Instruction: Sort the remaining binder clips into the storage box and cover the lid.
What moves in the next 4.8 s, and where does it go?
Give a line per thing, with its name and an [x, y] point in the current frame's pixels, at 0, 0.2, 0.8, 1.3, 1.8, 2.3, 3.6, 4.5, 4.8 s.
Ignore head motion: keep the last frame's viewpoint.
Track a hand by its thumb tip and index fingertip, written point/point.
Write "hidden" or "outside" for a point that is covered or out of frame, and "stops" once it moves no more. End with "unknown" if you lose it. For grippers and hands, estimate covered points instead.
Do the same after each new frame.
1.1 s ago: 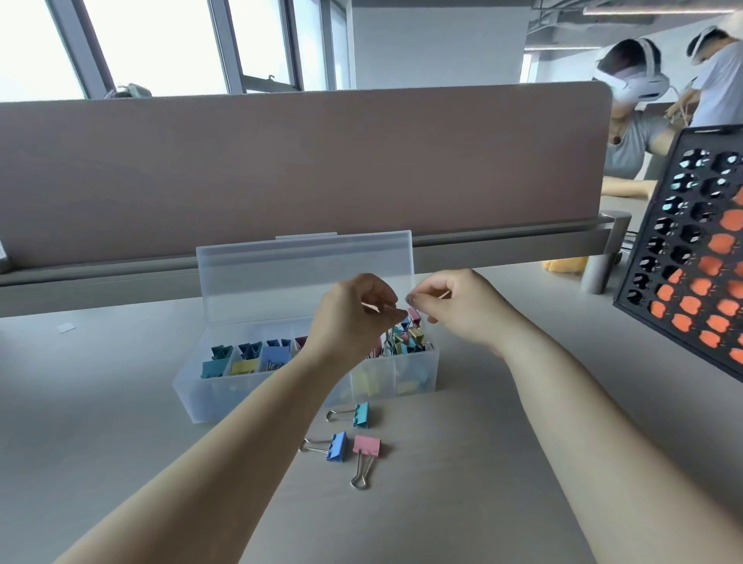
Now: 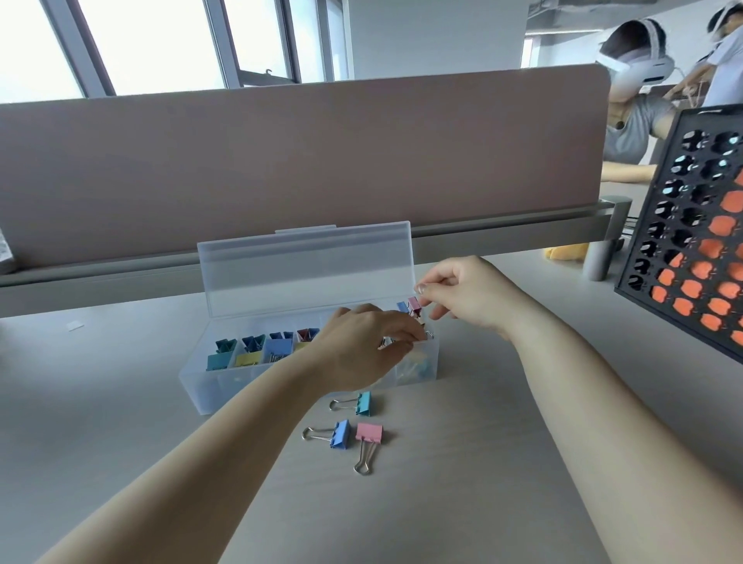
teal binder clip: [361, 404] [361, 404] [361, 404] [362, 403] [359, 269] [349, 280] hidden hidden hidden
blue binder clip: [338, 435] [338, 435] [340, 415] [365, 411] [364, 272] [356, 280] [384, 288] [411, 305] [402, 308]
pink binder clip: [368, 437] [368, 437] [372, 438] [389, 438] [390, 430] [399, 294] hidden hidden hidden
left hand: [412, 336]/[432, 332] [362, 327]/[379, 320] [349, 425]/[355, 394] [374, 410]/[376, 374] [370, 274]/[370, 263] [361, 277]/[360, 266] [390, 298]/[384, 284] [398, 321]/[380, 345] [378, 323]/[401, 329]
right hand: [423, 285]/[416, 292] [404, 308]/[406, 308] [367, 446]/[374, 431] [380, 442]/[386, 421] [388, 432]/[386, 419] [386, 292]/[400, 285] [388, 291]/[386, 275] [417, 298]/[414, 292] [394, 313]/[410, 317]

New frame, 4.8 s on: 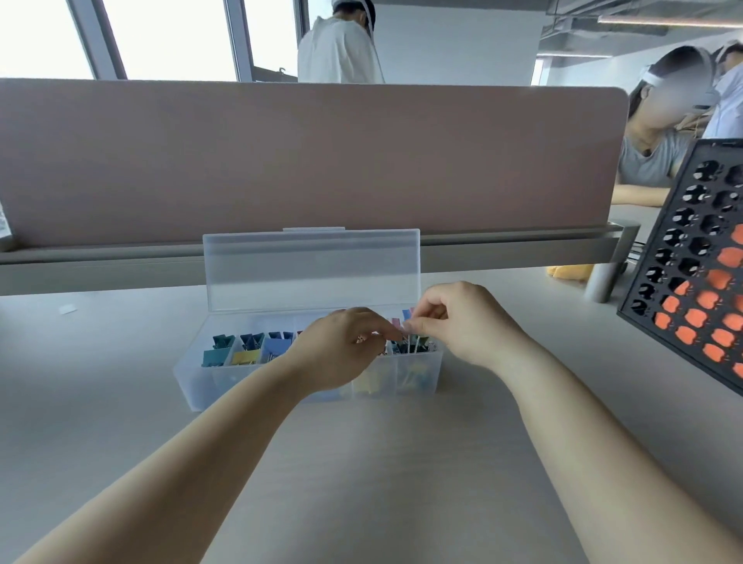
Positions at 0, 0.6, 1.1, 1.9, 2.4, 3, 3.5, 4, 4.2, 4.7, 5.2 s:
clear plastic storage box with hinged lid: [309, 362] [309, 362] [309, 362] [308, 408] [312, 441] [297, 454] [279, 464] [289, 462] [304, 406] [312, 344] [313, 343]
left hand: [381, 330]/[405, 337] [397, 337]/[412, 340] [409, 359]/[407, 322] [190, 382]/[183, 355] [139, 319]/[187, 329] [116, 353]/[147, 353] [219, 469]/[218, 427] [197, 457]/[214, 429] [226, 394]/[230, 379] [246, 329]/[247, 315] [249, 325]/[252, 309]
right hand: [398, 321]/[414, 326] [405, 345]/[406, 346] [420, 319]/[437, 345] [437, 366]/[439, 377] [443, 303]/[429, 301] [469, 346]/[435, 344] [371, 444]/[376, 411] [395, 431]/[393, 420] [416, 386]/[410, 379] [393, 320]/[390, 320] [394, 317]/[393, 320]

